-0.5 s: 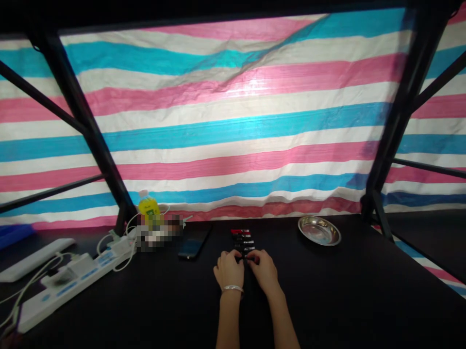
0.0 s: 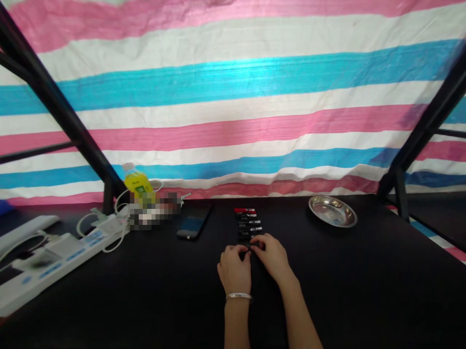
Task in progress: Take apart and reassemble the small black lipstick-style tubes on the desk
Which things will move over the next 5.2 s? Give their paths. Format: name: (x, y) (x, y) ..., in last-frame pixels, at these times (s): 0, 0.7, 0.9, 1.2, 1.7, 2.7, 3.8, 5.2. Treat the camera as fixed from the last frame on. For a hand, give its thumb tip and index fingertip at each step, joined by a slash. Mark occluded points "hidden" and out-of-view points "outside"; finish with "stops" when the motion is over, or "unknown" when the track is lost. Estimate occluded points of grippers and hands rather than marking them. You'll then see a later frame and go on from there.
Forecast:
small black tube with silver label: (248, 246) (250, 238) (256, 233) (268, 221) (255, 233) (260, 234) (271, 238) (266, 231)
left hand: (246, 253)/(247, 251) (246, 233)/(246, 228) (252, 226)/(250, 222) (265, 212)/(262, 209) (252, 228)/(248, 225) (255, 239)/(259, 228) (269, 244)/(276, 238) (259, 232)/(252, 229)
right hand: (255, 247)/(250, 244) (254, 239)/(253, 242) (259, 232)/(258, 229) (271, 228)/(267, 223) (260, 233)/(256, 231) (266, 230)/(269, 218) (280, 227)/(284, 220) (276, 228)/(280, 221)

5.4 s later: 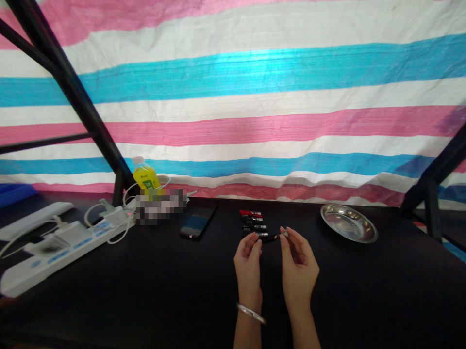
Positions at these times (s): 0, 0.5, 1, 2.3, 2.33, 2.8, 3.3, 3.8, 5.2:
small black tube with silver label: (272, 238) (270, 240) (269, 239) (254, 251) stops
left hand: (262, 240)/(256, 235) (256, 240)/(253, 236) (250, 240)/(256, 239) (249, 253)/(247, 245) (250, 254)/(247, 245) (247, 258)/(252, 248) (243, 242)/(249, 236) (264, 224)/(268, 225) (250, 240)/(251, 241)
right hand: (283, 238)/(287, 229) (281, 239)/(284, 229) (281, 237)/(287, 229) (265, 247)/(265, 246) (265, 248)/(264, 246) (268, 253)/(263, 248) (271, 241)/(269, 238) (266, 234)/(261, 234) (263, 240)/(261, 239)

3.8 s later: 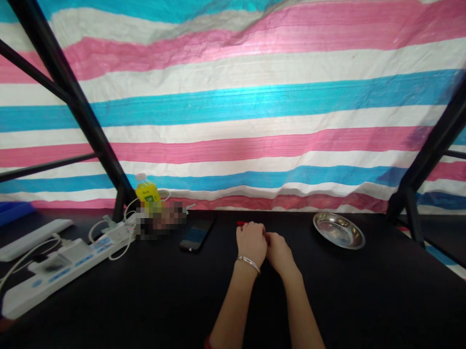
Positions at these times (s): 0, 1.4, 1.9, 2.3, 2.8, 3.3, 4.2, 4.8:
left hand: (260, 235)/(264, 236) (248, 252)/(249, 252) (248, 248)/(250, 250) (249, 245)/(250, 247) (249, 243)/(253, 244) (252, 246)/(256, 246) (252, 246)/(256, 246) (249, 243)/(251, 241)
right hand: (262, 244)/(258, 246) (260, 251)/(258, 250) (261, 248)/(258, 248) (260, 245)/(259, 245) (262, 244)/(260, 242) (262, 247)/(258, 244) (260, 249)/(256, 246) (267, 239)/(264, 236)

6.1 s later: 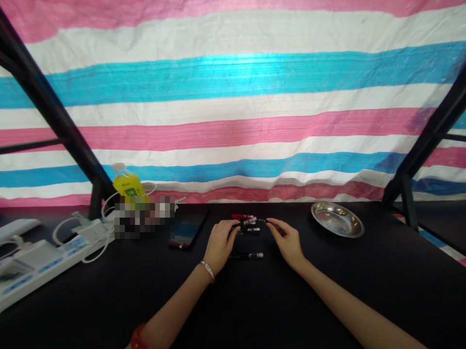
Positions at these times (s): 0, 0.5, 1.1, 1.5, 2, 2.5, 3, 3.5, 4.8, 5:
small black tube with silver label: (246, 223) (251, 227) (246, 226) (230, 217) (246, 234) (248, 242) stops
left hand: (238, 228)/(241, 224) (242, 232)/(246, 228) (246, 234)/(248, 228) (236, 220)/(236, 221) (249, 238)/(250, 234) (244, 244)/(238, 242) (243, 242)/(238, 243) (237, 235)/(235, 233) (235, 223)/(225, 224) (235, 223)/(226, 224)
right hand: (269, 224)/(267, 220) (266, 229)/(261, 223) (265, 239)/(259, 219) (265, 236)/(260, 219) (261, 237)/(256, 223) (257, 243)/(253, 241) (258, 243)/(254, 240) (257, 230)/(257, 229) (170, 315)/(150, 302) (186, 289)/(176, 263)

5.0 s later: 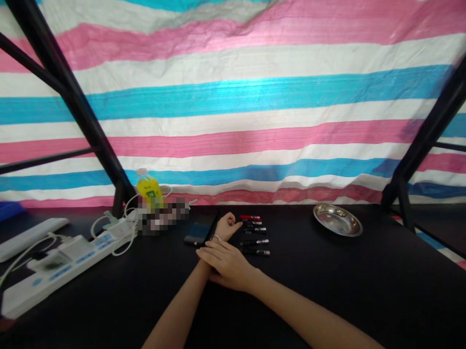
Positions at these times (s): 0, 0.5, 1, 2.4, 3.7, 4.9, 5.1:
small black tube with silver label: (256, 230) (256, 230) (255, 230) (255, 227) (255, 227) (253, 225) (250, 220)
left hand: (243, 223)/(234, 223) (248, 227)/(245, 229) (249, 233)/(247, 232) (252, 226)/(251, 225) (252, 231)/(250, 226) (251, 229)/(249, 227) (248, 224)/(246, 222)
right hand: (203, 278)/(195, 255) (265, 224)/(265, 225) (264, 232)/(264, 230) (264, 227)/(259, 224) (268, 220)/(266, 220) stops

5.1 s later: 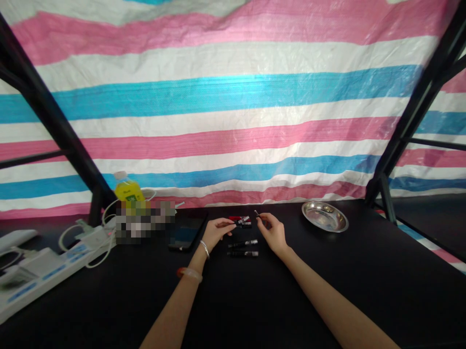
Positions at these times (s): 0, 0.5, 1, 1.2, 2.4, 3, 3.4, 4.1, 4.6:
small black tube with silver label: (239, 222) (233, 215) (233, 216) (234, 217) (238, 220) (242, 222) (221, 211) (241, 218) (243, 221)
left hand: (236, 226)/(235, 224) (231, 220)/(230, 217) (228, 215)/(227, 219) (228, 215)/(228, 219) (229, 215)/(231, 218) (237, 223)/(237, 224) (220, 213)/(223, 215) (235, 221)/(236, 223) (234, 219)/(235, 223)

